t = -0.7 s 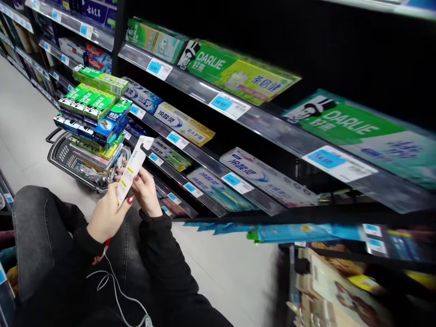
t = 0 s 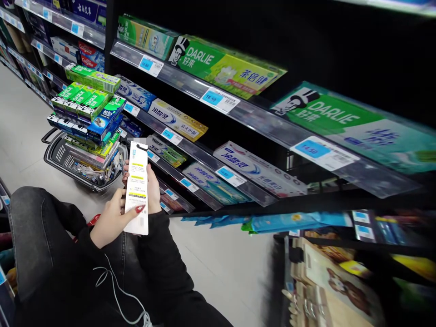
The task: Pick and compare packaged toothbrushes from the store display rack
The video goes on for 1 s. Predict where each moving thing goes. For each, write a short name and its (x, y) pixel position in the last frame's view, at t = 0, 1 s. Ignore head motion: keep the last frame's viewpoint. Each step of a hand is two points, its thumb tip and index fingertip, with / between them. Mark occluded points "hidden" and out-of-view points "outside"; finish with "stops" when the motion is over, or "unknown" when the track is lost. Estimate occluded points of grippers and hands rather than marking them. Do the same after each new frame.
white and yellow toothbrush pack: (138, 188) (166, 192)
left hand: (142, 207)/(134, 198) (126, 222)/(136, 222)
right hand: (146, 164)/(129, 160) (183, 183)/(183, 162)

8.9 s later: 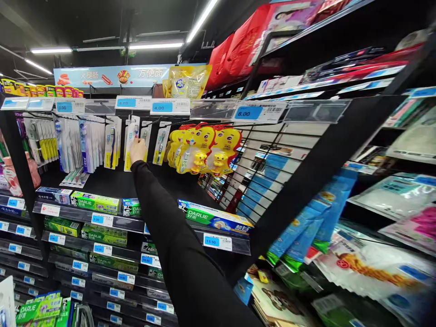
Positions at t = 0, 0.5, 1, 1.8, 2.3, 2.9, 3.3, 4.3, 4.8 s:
pink toothbrush pack: (132, 143) (117, 188) (92, 266) outside outside outside outside hidden hidden

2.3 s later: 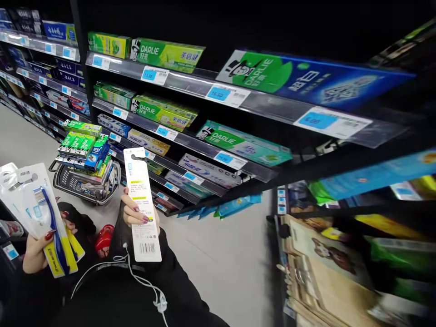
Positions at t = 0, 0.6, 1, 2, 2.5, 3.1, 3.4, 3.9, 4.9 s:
pink toothbrush pack: (142, 205) (120, 185) (117, 183) hidden hidden hidden hidden hidden hidden
blue toothbrush pack: (47, 223) (45, 215) (45, 208) (49, 205) (71, 203) (118, 184) (128, 188) (113, 178) (95, 192)
navy and peach toothbrush pack: (22, 207) (24, 204) (28, 199) (32, 198) (57, 195) (81, 213) (70, 211) (68, 212) (54, 220)
dark blue toothbrush pack: (8, 189) (14, 189) (16, 189) (21, 188) (48, 186) (69, 193) (55, 187) (53, 189) (36, 201)
left hand: (54, 232)/(54, 200) (52, 223)/(53, 202) (48, 214)/(48, 199) (52, 209)/(56, 201) (73, 209)/(75, 202) (84, 210)/(89, 205) (71, 205)/(75, 198) (70, 206)/(74, 200) (54, 212)/(59, 206)
right hand: (135, 194)/(128, 194) (123, 186)/(125, 186) (119, 182)/(121, 184) unknown

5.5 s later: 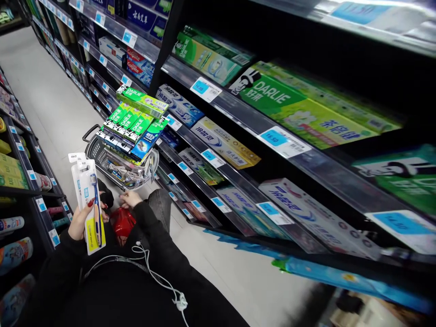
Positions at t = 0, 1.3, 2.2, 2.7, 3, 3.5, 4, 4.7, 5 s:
navy and peach toothbrush pack: (91, 207) (204, 217) (169, 175) (136, 182) (130, 179) (134, 177) (138, 177) hidden hidden
dark blue toothbrush pack: (77, 180) (107, 202) (100, 201) (96, 201) (96, 200) (94, 200) (104, 202) (149, 192) (155, 200)
left hand: (94, 202)/(99, 192) (112, 207)/(121, 204) (105, 205)/(115, 202) (101, 204)/(110, 201) (101, 204)/(110, 200) (100, 204)/(108, 200) (98, 202)/(119, 204) (143, 216)/(128, 201) (143, 228)/(144, 209)
right hand: (119, 192)/(120, 195) (202, 197)/(196, 198) (170, 178)/(173, 179) (138, 188)/(137, 186) (133, 183)/(135, 183) (138, 183)/(140, 181) (140, 180)/(142, 177) (149, 194)/(139, 192) (177, 196)/(157, 186)

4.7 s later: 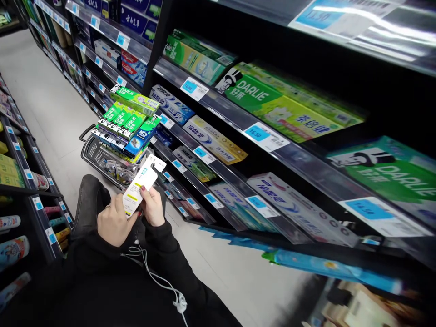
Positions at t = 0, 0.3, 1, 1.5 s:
dark blue toothbrush pack: (142, 186) (147, 192) (132, 171) (116, 169)
left hand: (136, 209)/(122, 195) (135, 219)/(137, 202) (100, 201)/(87, 191) (98, 203)/(86, 192)
right hand: (141, 187)/(133, 186) (166, 187)/(149, 180) (139, 172)/(138, 175) (125, 175)/(127, 174)

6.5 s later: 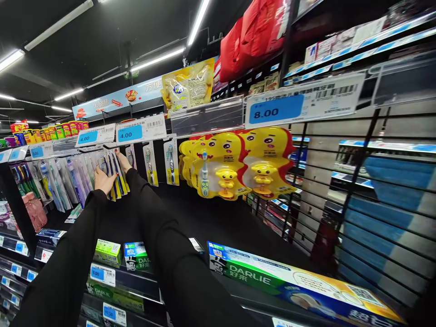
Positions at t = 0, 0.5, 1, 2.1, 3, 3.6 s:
bunch of toothbrush packs: (114, 174) (114, 175) (111, 180) (104, 191) (98, 194) (100, 192)
left hand: (116, 173)/(99, 166) (116, 175)/(98, 166) (114, 177)/(95, 167) (104, 179)/(81, 172) (101, 186)/(76, 174) (102, 186)/(78, 171)
right hand: (113, 149)/(109, 149) (112, 151)/(110, 150) (106, 152)/(104, 151) (94, 160)/(99, 151) (96, 159)/(97, 158) (94, 158)/(97, 156)

